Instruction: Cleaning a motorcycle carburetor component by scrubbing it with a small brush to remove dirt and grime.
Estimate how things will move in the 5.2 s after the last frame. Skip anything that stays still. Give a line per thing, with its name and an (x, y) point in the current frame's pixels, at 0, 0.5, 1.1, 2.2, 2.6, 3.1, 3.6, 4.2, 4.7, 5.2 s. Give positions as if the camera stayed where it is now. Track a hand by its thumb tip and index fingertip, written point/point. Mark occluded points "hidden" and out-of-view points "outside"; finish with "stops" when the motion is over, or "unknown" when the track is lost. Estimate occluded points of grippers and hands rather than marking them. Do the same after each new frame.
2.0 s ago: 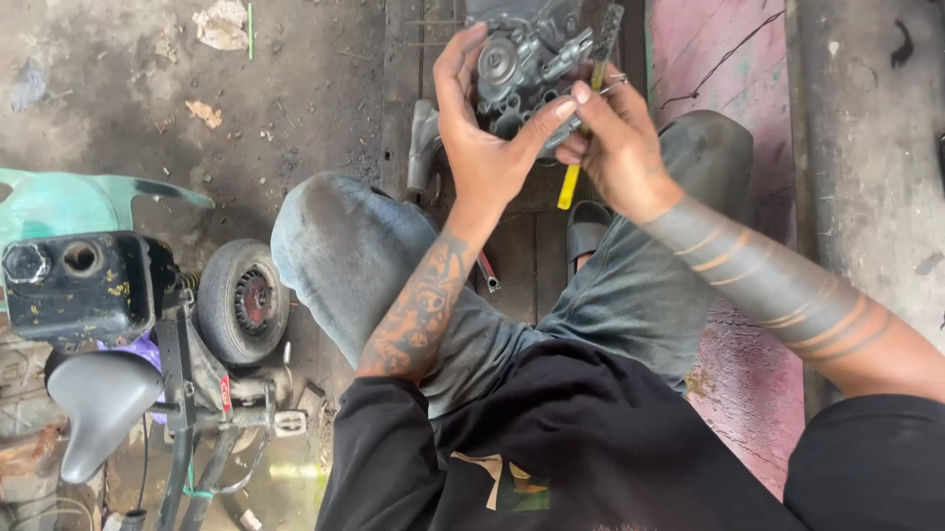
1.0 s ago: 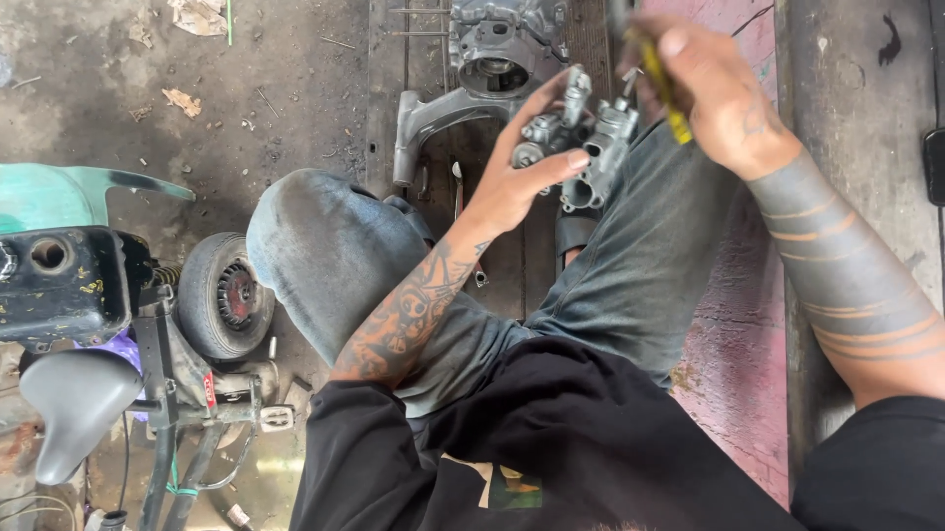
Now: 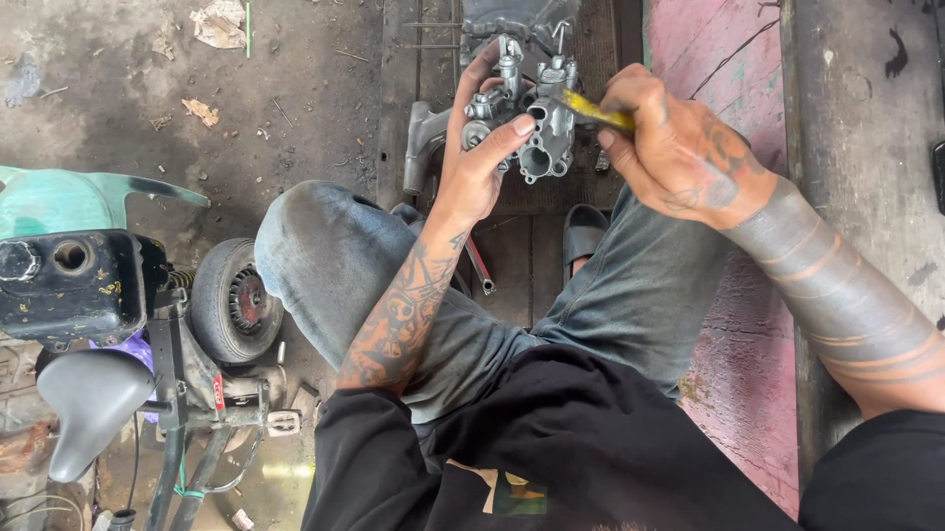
gray metal carburetor: (527, 112) (530, 114) (533, 106) (524, 87) (516, 98) (537, 104) (528, 108) (537, 112) (526, 98) (541, 120)
yellow toothbrush: (620, 121) (619, 111) (638, 103) (699, 61) (643, 111) (656, 108) (651, 106) (668, 110) (712, 54) (655, 88)
left hand: (528, 122)/(500, 45) (531, 119)/(508, 52) (538, 118)/(507, 46) (545, 122)/(478, 23) (545, 124)/(484, 24) (561, 135)/(514, 31) (554, 133)/(493, 31) (558, 144)/(518, 54) (552, 133)/(476, 27) (560, 149)/(530, 73)
right hand: (610, 131)/(616, 115) (611, 112)/(592, 93) (621, 108)/(599, 89) (663, 72)/(644, 55) (601, 111)/(577, 100) (601, 117)/(587, 103) (615, 112)/(592, 99) (623, 124)/(596, 111) (652, 70)/(641, 60) (627, 91)/(608, 81)

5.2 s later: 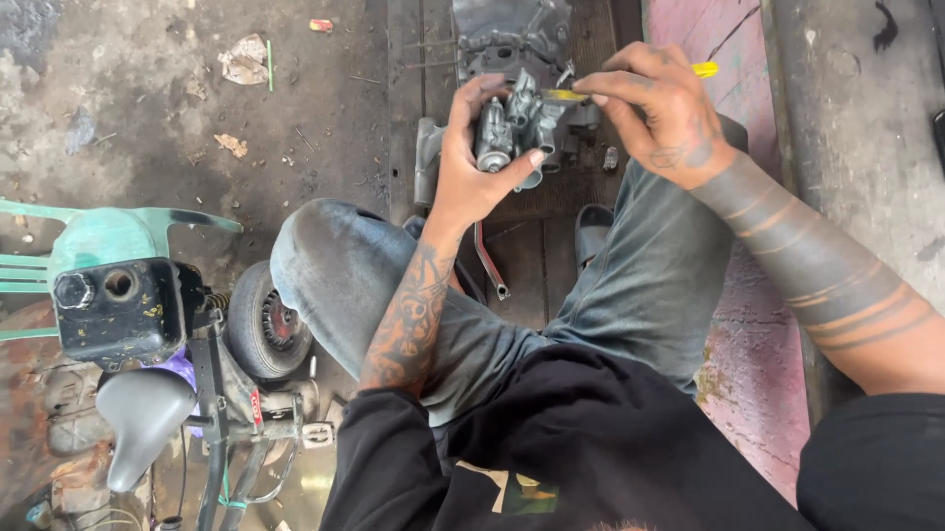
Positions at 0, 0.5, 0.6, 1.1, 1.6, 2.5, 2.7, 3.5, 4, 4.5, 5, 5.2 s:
gray metal carburetor: (517, 125) (507, 137) (508, 146) (530, 150) (540, 134) (520, 119) (520, 123) (542, 121) (550, 121) (550, 119) stops
yellow toothbrush: (628, 84) (646, 71) (617, 103) (628, 90) (628, 102) (608, 136) (607, 137) (621, 121) (621, 118) (624, 121) (618, 122) (635, 105)
left hand: (537, 151)/(502, 82) (525, 160)/(503, 113) (528, 160)/(508, 115) (539, 160)/(526, 125) (546, 130)/(536, 97) (506, 114)/(499, 90) (500, 131)/(496, 102) (503, 101)/(524, 94) (500, 100)/(529, 92) (503, 103)/(510, 82) (508, 101)/(521, 74) (502, 97)/(528, 79)
right hand: (601, 90)/(581, 81) (606, 90)/(591, 85) (589, 111)/(575, 100) (589, 115)/(576, 111) (603, 98)/(593, 90) (582, 129)/(571, 113) (575, 135)/(568, 120) (582, 128)/(576, 116) (592, 124)/(577, 117) (592, 115)/(580, 109) (589, 115)/(580, 108) (600, 109)/(589, 106)

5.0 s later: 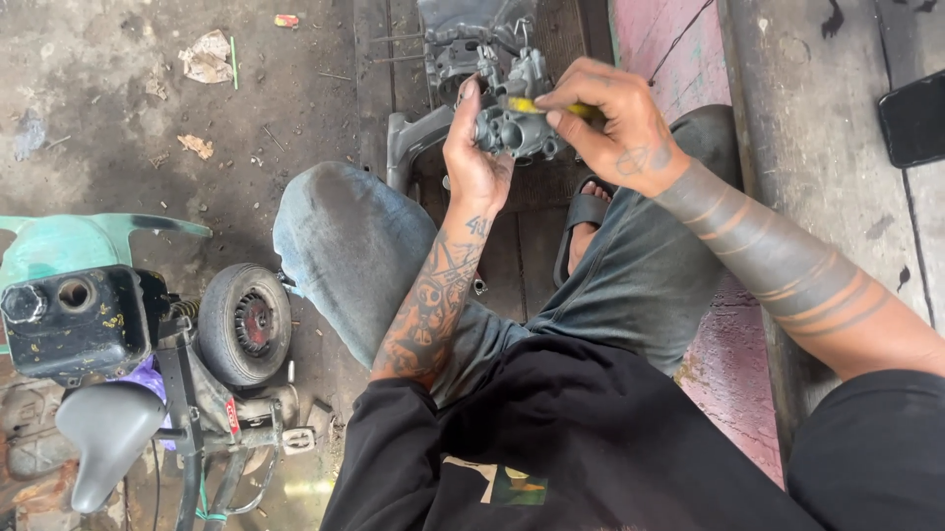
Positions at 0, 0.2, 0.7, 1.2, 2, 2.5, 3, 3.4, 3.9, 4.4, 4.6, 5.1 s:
gray metal carburetor: (515, 108) (509, 105) (508, 118) (505, 110) (503, 112) (508, 122) (511, 124) (508, 116) (510, 117) (510, 123) (508, 123) (510, 132)
yellow toothbrush: (580, 109) (596, 92) (589, 97) (585, 99) (576, 97) (571, 106) (572, 113) (592, 84) (594, 75) (584, 87) (576, 101) (576, 110)
left hand: (472, 90)/(484, 64) (465, 86)/(491, 68) (471, 95)/(481, 82) (484, 92)/(484, 82) (479, 98)/(485, 84) (480, 103)/(488, 86) (481, 104)/(489, 87) (481, 102)/(483, 86) (479, 103)/(483, 91) (480, 102)/(488, 102) (478, 104)/(488, 102) (479, 101)/(502, 106)
right hand: (552, 103)/(542, 96) (562, 96)/(551, 93) (555, 106)/(546, 104) (566, 104)/(555, 100) (547, 111)/(539, 108) (544, 114)/(536, 110) (544, 120)/(537, 116) (556, 101)/(548, 97) (551, 100)/(545, 94) (545, 107)/(535, 99) stops

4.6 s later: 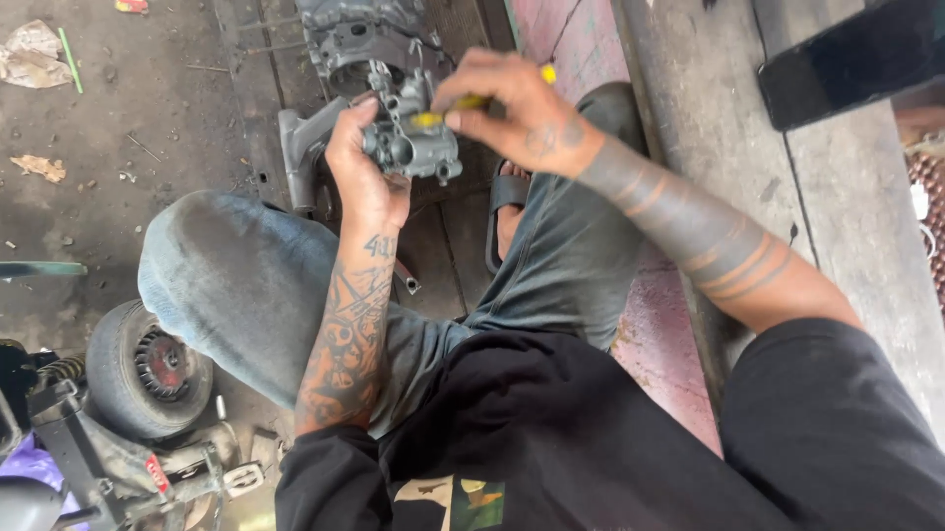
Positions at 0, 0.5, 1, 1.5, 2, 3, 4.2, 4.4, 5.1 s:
gray metal carburetor: (409, 127) (412, 137) (417, 140) (406, 135) (401, 135) (410, 142) (417, 145) (416, 146) (428, 135)
yellow toothbrush: (477, 100) (478, 111) (476, 125) (494, 111) (496, 128) (470, 137) (493, 119) (491, 132) (495, 102)
left hand: (372, 108)/(384, 105) (372, 106)/(399, 109) (378, 107)/(413, 111) (365, 103)/(405, 107) (359, 107)/(396, 110) (372, 106)/(405, 110) (378, 106)/(416, 108) stops
right hand: (450, 111)/(436, 102) (447, 115)/(434, 103) (445, 123)/(434, 111) (453, 110)/(448, 100) (456, 129)/(445, 122) (440, 144)/(428, 133) (450, 125)/(439, 116) (446, 134)/(432, 125) (452, 121)/(438, 111)

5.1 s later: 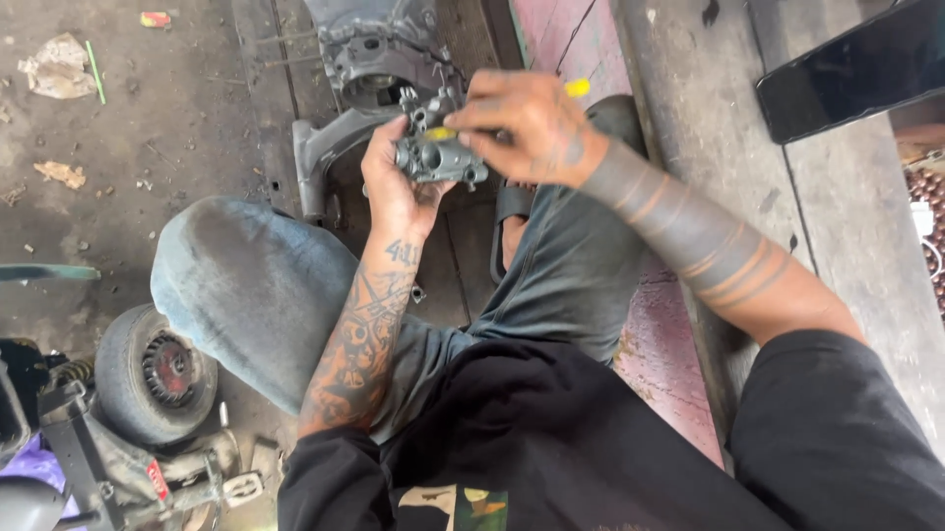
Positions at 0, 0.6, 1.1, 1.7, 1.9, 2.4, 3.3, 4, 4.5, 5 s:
yellow toothbrush: (502, 112) (497, 106) (490, 109) (503, 90) (488, 110) (488, 115) (504, 92) (491, 114) (489, 109) (494, 96)
left hand: (400, 120)/(426, 123) (404, 127)/(411, 119) (396, 127)/(407, 124) (395, 130)/(403, 121) (400, 132)/(406, 122) (395, 131)/(398, 120) (395, 131)/(407, 124) stops
right hand: (461, 130)/(448, 120) (458, 133)/(446, 122) (450, 140)/(436, 130) (459, 124)/(445, 115) (455, 136)/(440, 125) (453, 136)/(440, 127) (456, 125)/(446, 113) (446, 144)/(436, 131) (449, 143)/(437, 131) (454, 134)/(444, 121)

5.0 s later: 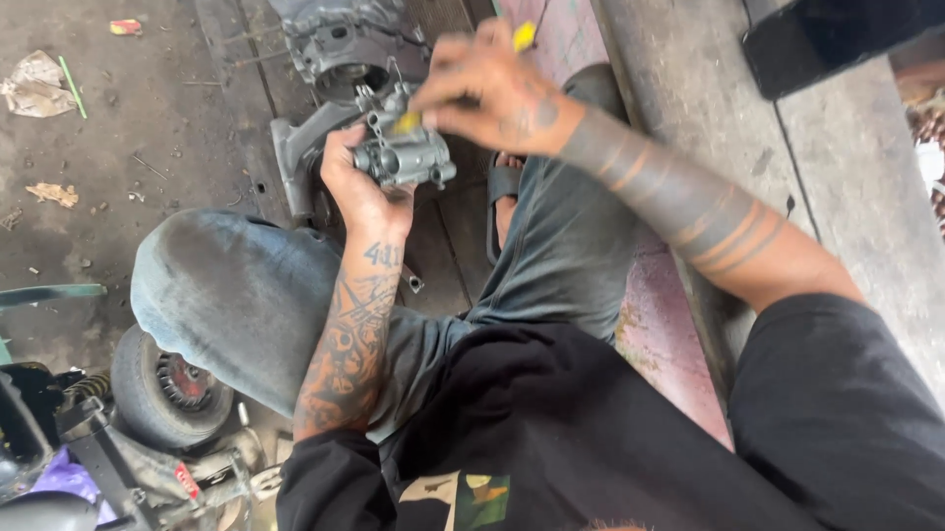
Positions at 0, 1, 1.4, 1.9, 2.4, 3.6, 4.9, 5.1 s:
yellow toothbrush: (461, 80) (457, 91) (453, 112) (461, 101) (458, 119) (460, 97) (467, 74) (460, 81)

